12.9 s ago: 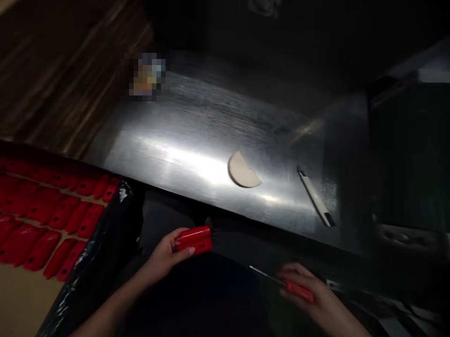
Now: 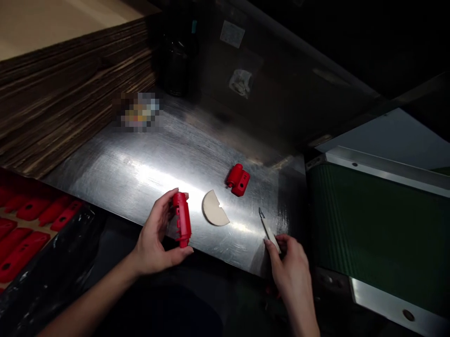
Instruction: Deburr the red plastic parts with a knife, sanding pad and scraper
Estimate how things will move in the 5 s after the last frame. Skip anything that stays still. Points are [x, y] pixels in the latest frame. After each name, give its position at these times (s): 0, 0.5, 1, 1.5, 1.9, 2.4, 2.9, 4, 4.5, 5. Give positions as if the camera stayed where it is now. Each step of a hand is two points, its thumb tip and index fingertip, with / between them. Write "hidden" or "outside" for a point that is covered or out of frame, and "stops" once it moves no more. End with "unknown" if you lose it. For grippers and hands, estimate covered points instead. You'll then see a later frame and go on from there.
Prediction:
red plastic part: [181, 219] [186, 223] [185, 227] [189, 315] [189, 320] [192, 319] [192, 321] [190, 325] [186, 317] [169, 275]
slim utility knife: [270, 233] [280, 237] [293, 239] [238, 280] [214, 289] [212, 287] [211, 287] hidden hidden [255, 226]
left hand: [192, 251]/[177, 194] [193, 250]/[180, 195] [192, 252]/[186, 198] outside/[206, 267] outside/[205, 273] outside/[205, 269] outside/[206, 272] outside/[212, 278] outside/[205, 269] outside/[169, 230]
right hand: [271, 239]/[276, 241] [283, 241]/[286, 241] [288, 237]/[291, 242] [234, 281]/[227, 288] [211, 286]/[212, 312] [214, 287]/[213, 311] [215, 290]/[222, 318] [210, 295]/[207, 318] [209, 289]/[208, 314] [257, 230]/[256, 216]

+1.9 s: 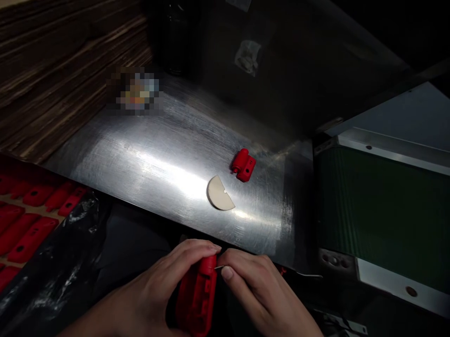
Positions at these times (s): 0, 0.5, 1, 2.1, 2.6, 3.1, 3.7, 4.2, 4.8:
red plastic part: [198, 295] [201, 294] [202, 296] [200, 299] [195, 293] [177, 255] [161, 214] [162, 210] [163, 209]
slim utility knife: [221, 268] [218, 266] [218, 266] hidden hidden [261, 209] [264, 223] stops
beige half-round sanding pad: [219, 195] [219, 195] [219, 195] [219, 195] [219, 195] [219, 195] [222, 201] [199, 213] [196, 222]
left hand: outside/[213, 253] outside/[213, 249] outside/[214, 252] outside/[220, 257] [190, 328]/[213, 250] [169, 311]/[175, 213] [163, 229]/[154, 184] [181, 228]/[151, 185] [182, 226]/[156, 183]
right hand: [219, 265]/[220, 288] [221, 266]/[221, 287] [223, 268]/[230, 293] [218, 273]/[215, 293] [217, 267]/[216, 290] [263, 213]/[261, 200] [219, 208]/[220, 211] [196, 225]/[196, 227] [197, 225]/[197, 228]

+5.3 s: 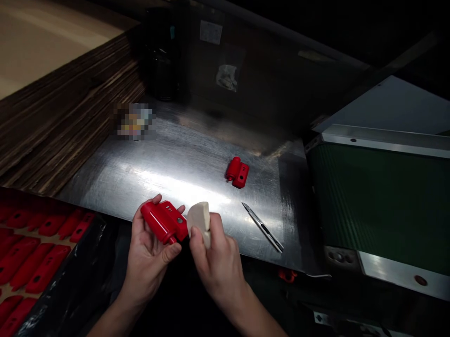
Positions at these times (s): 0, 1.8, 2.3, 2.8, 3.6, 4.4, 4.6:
red plastic part: [164, 222] hidden [160, 262] [164, 254] [170, 255] [179, 273] [176, 267]
beige half-round sanding pad: [199, 221] [216, 208] stops
orange-handled tool with thin metal shaft: [287, 275] [287, 275] [298, 307] [233, 303] [223, 306] [258, 289] [249, 285]
right hand: [193, 237]/[193, 237] [267, 274]/[264, 276] [287, 304]/[285, 302] [225, 313]/[219, 298] [220, 316]/[220, 310] [251, 300]/[252, 300] [243, 294]/[248, 290]

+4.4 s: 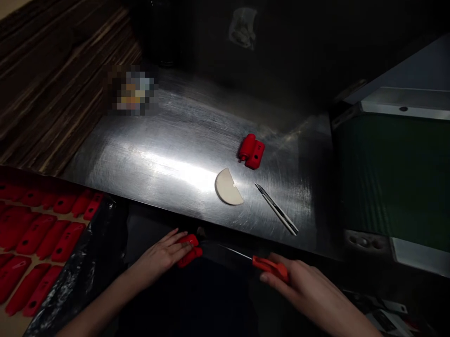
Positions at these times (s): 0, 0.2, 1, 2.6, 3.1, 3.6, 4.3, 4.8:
red plastic part: [189, 250] [186, 244] [196, 248] outside hidden hidden hidden hidden
red plastic part: [251, 152] [251, 152] [251, 152] [251, 152] [251, 152] [250, 153] [217, 246] [210, 268]
orange-handled tool with thin metal shaft: [271, 268] [261, 264] [314, 288] hidden hidden [297, 269] [297, 269] hidden
left hand: [183, 261]/[194, 246] [180, 257]/[189, 241] [199, 252]/[202, 241] outside unknown
right hand: [262, 277]/[262, 276] [254, 271]/[258, 267] [307, 282]/[306, 275] unknown

